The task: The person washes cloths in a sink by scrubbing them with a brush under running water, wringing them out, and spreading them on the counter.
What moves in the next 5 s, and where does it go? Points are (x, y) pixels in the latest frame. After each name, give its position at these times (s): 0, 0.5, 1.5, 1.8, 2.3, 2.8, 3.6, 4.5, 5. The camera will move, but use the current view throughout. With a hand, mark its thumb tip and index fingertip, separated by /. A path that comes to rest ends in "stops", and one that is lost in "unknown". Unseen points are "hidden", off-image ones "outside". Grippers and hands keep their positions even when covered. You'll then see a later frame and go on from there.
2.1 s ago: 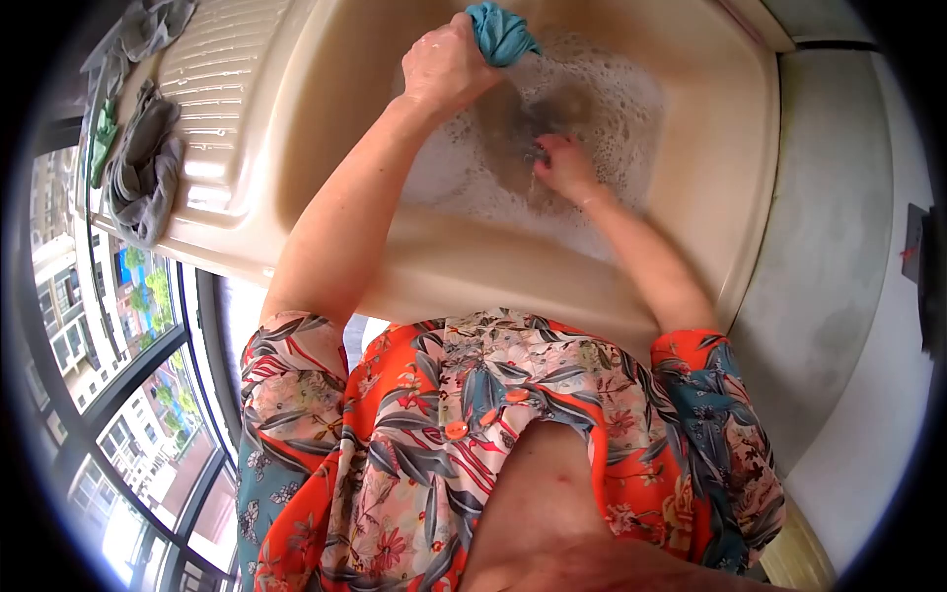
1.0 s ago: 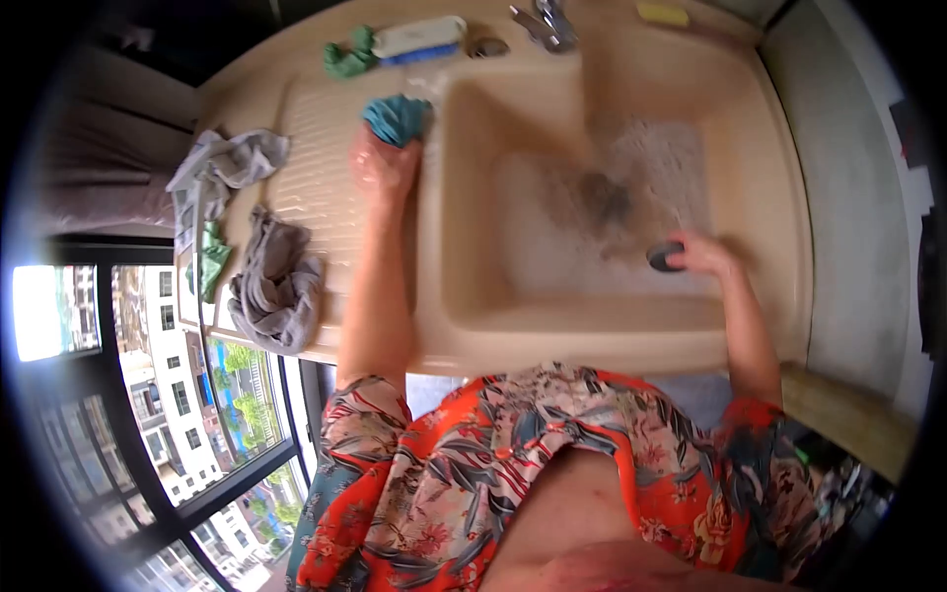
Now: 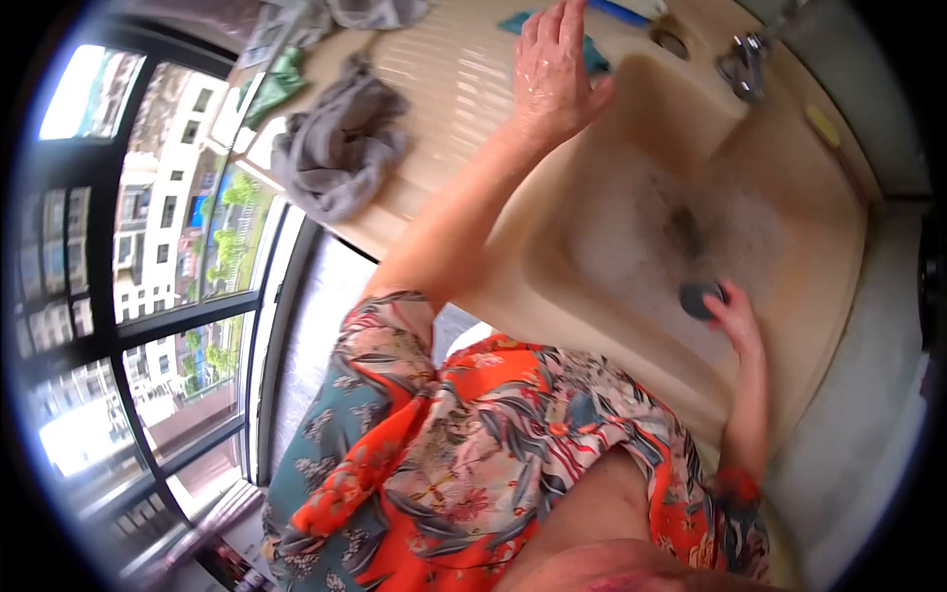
round metal drain stopper: (703, 299) (643, 173) (646, 186) hidden hidden hidden outside stops
flat mop with metal handle: (254, 96) (254, 96) (254, 96) (254, 96) (254, 96) (254, 96) (254, 96) (241, 99) (243, 73)
left hand: (614, 78)/(577, 3) (652, 179)/(644, 151) (655, 190)/(653, 168) (635, 206)/(636, 200) (671, 167)/(676, 157) (556, 54)/(551, 41) (376, 155)/(363, 172) (189, 157)/(195, 150) (152, 121)/(158, 122)
right hand: (706, 296)/(705, 285) (718, 238)/(716, 237) (676, 266)/(672, 261) (717, 302)/(717, 290) (683, 295)/(679, 288) (694, 275)/(690, 266) (765, 184)/(766, 178) outside outside

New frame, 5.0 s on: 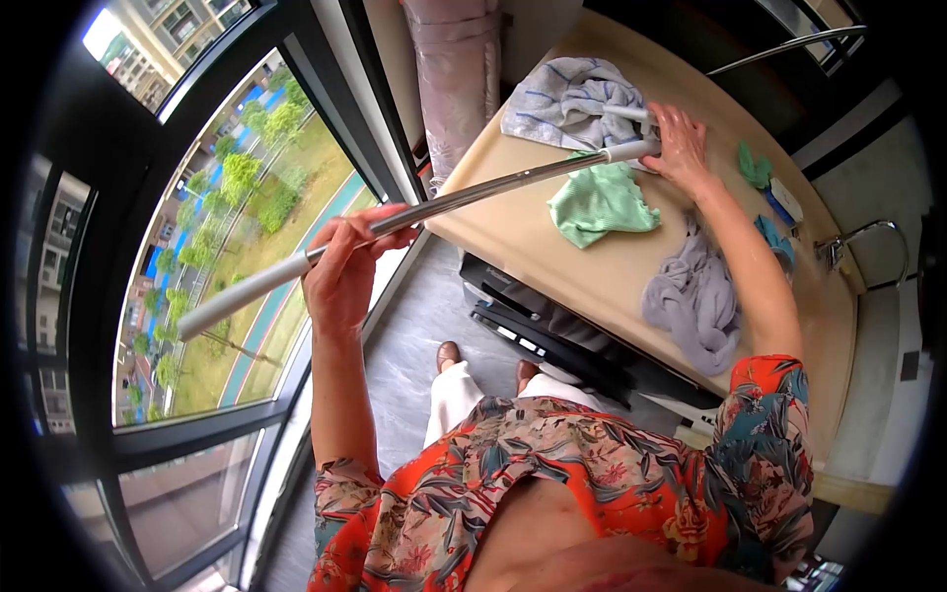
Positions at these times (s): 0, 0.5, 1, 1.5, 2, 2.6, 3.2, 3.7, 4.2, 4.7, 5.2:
flat mop with metal handle: (466, 195) outside outside (538, 46) (543, 27) (547, 29) (550, 24) (550, 24) (550, 24) hidden hidden
left hand: (338, 225)/(365, 241) outside outside (556, 15)/(547, 15) outside outside outside outside outside (736, 296)/(742, 286) (736, 291)/(741, 281)
right hand: (647, 156)/(651, 103) (620, 17)/outside (609, 74)/(615, 37) (721, 250)/(731, 234) (734, 284)/(742, 276) (732, 292)/(738, 286) (729, 292)/(733, 287) (730, 303)/(734, 298) (705, 294)/(729, 276) (731, 354)/(747, 336) (774, 380)/(774, 375)

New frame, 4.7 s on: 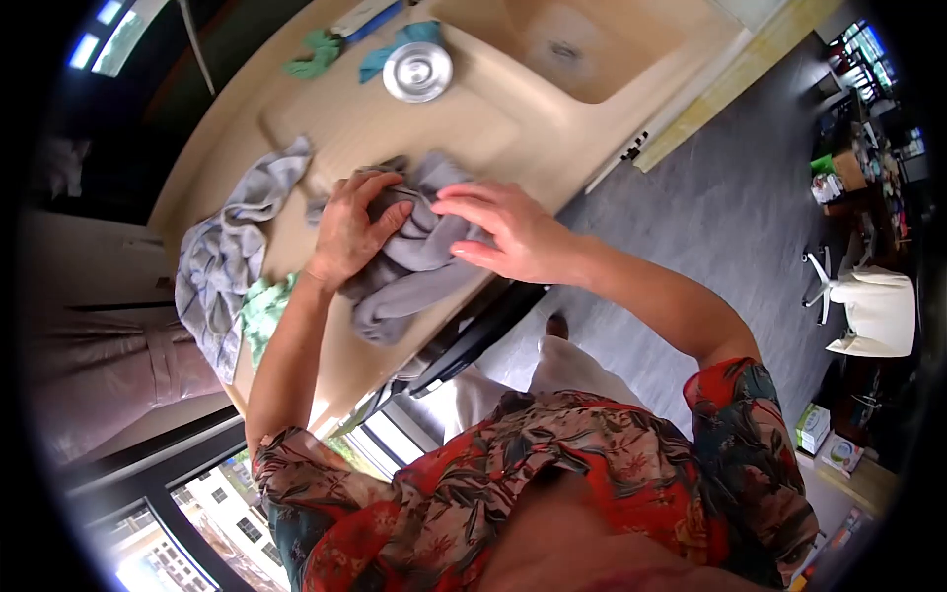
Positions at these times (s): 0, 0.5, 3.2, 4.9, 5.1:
grey towel: (407, 249) (419, 228) (450, 135) stops
left hand: (393, 205)/(386, 185) (400, 186)/(394, 169) unknown
right hand: (469, 244)/(449, 209) (585, 120)/(578, 117) unknown

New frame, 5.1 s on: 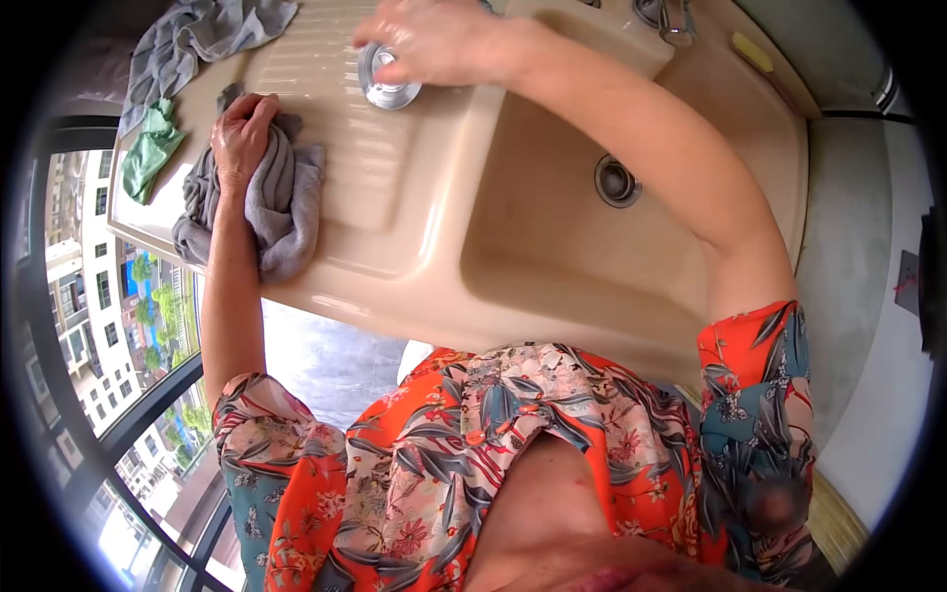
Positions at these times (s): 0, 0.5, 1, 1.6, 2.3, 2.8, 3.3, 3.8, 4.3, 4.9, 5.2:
teal cloth: (469, 39) (469, 39) (469, 39) (469, 39) (469, 39) (469, 39) outside (433, 150) (621, 235) (619, 256) (619, 256)
round metal drain stopper: (389, 75) (590, 121) (617, 201) (612, 202) (606, 181) stops
small green rag: hidden hidden hidden outside outside outside outside (390, 100) (618, 188) (618, 205) (618, 205)
light green ribbed cloth: (151, 149) (151, 149) (151, 149) (151, 149) (151, 149) (151, 149) (151, 149) (151, 149) (151, 149) (151, 149) (141, 178)
grey towel: (263, 195) (263, 195) (263, 195) (263, 195) (263, 195) (263, 195) (263, 195) (263, 195) (263, 195) (241, 215) (272, 192)
chrome gooseneck faucet: (667, 18) (667, 18) (667, 18) (667, 18) (667, 18) (712, 9) (720, 63) stops
left hand: (270, 99)/(270, 103) (268, 100)/(271, 105) (262, 108)/(266, 113) (271, 113)/(270, 118) (286, 96)/(284, 103) (291, 94)/(287, 102) (297, 93)/(293, 102) (301, 89)/(299, 98) (302, 174)/(271, 127) (278, 181)/(284, 136) (181, 161)/(164, 144)
right hand: (366, 53)/(367, 34) (598, 124)/(594, 122) (626, 201)/(635, 192) (614, 201)/(620, 191) outside (688, 30)/(687, 27) outside (431, 136)/(423, 103) (624, 214)/(628, 195) (590, 243)/(589, 230) (595, 241)/(594, 229)

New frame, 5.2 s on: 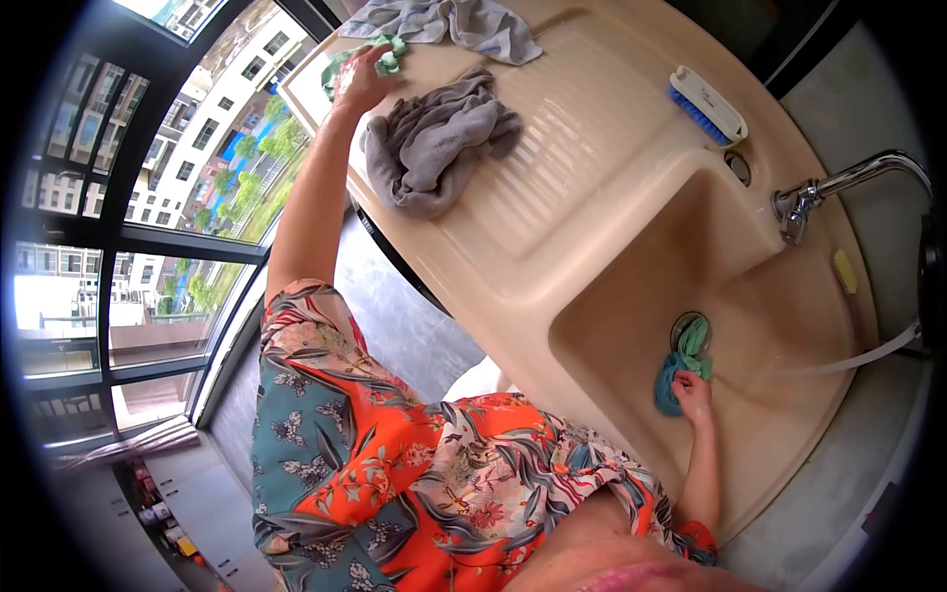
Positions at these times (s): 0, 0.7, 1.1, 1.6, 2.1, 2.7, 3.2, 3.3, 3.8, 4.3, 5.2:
light green ribbed cloth: (364, 64) (380, 59) (383, 63) hidden hidden hidden hidden (919, 229) outside (212, 62) (214, 15)
left hand: (407, 83)/(399, 57) (526, 42)/(542, 26) (376, 63)/(362, 59) unknown
right hand: (674, 383)/(677, 373) (678, 385)/(683, 374) (715, 395)/(720, 384) (841, 193)/(843, 152) (915, 243)/(913, 222) unknown

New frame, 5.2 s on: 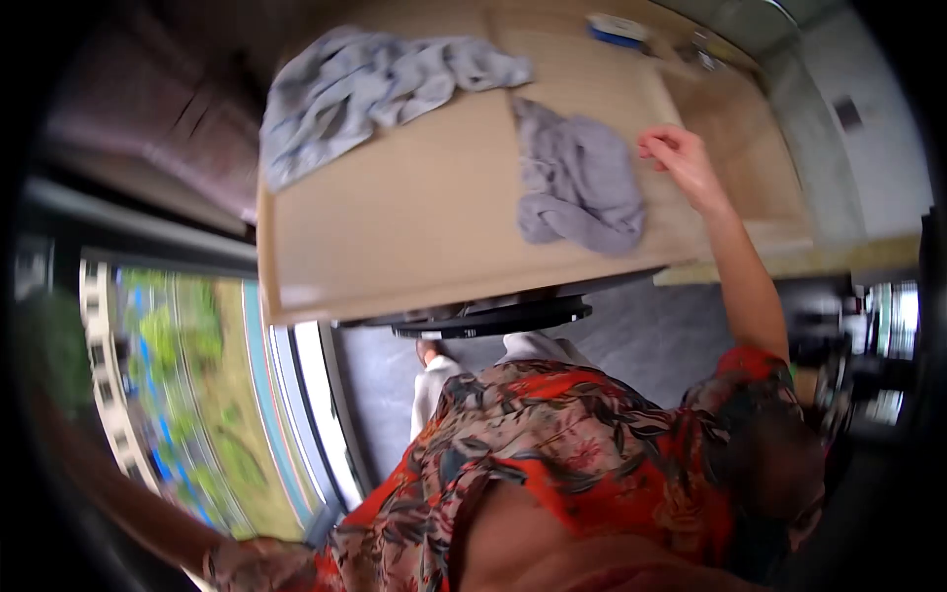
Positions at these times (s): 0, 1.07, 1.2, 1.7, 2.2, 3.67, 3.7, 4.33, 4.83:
white towel with blue stripes: (370, 92) (370, 92) (370, 92) (370, 92) (370, 92) (329, 85) (331, 83) (324, 12) (357, 53)
left hand: (75, 337)/(57, 317) (90, 177)/(85, 158) (53, 219)/(48, 203) unknown
right hand: (651, 140)/(644, 140) (690, 239)/(681, 234) (684, 232)/(672, 228) (638, 191)/(633, 187) unknown

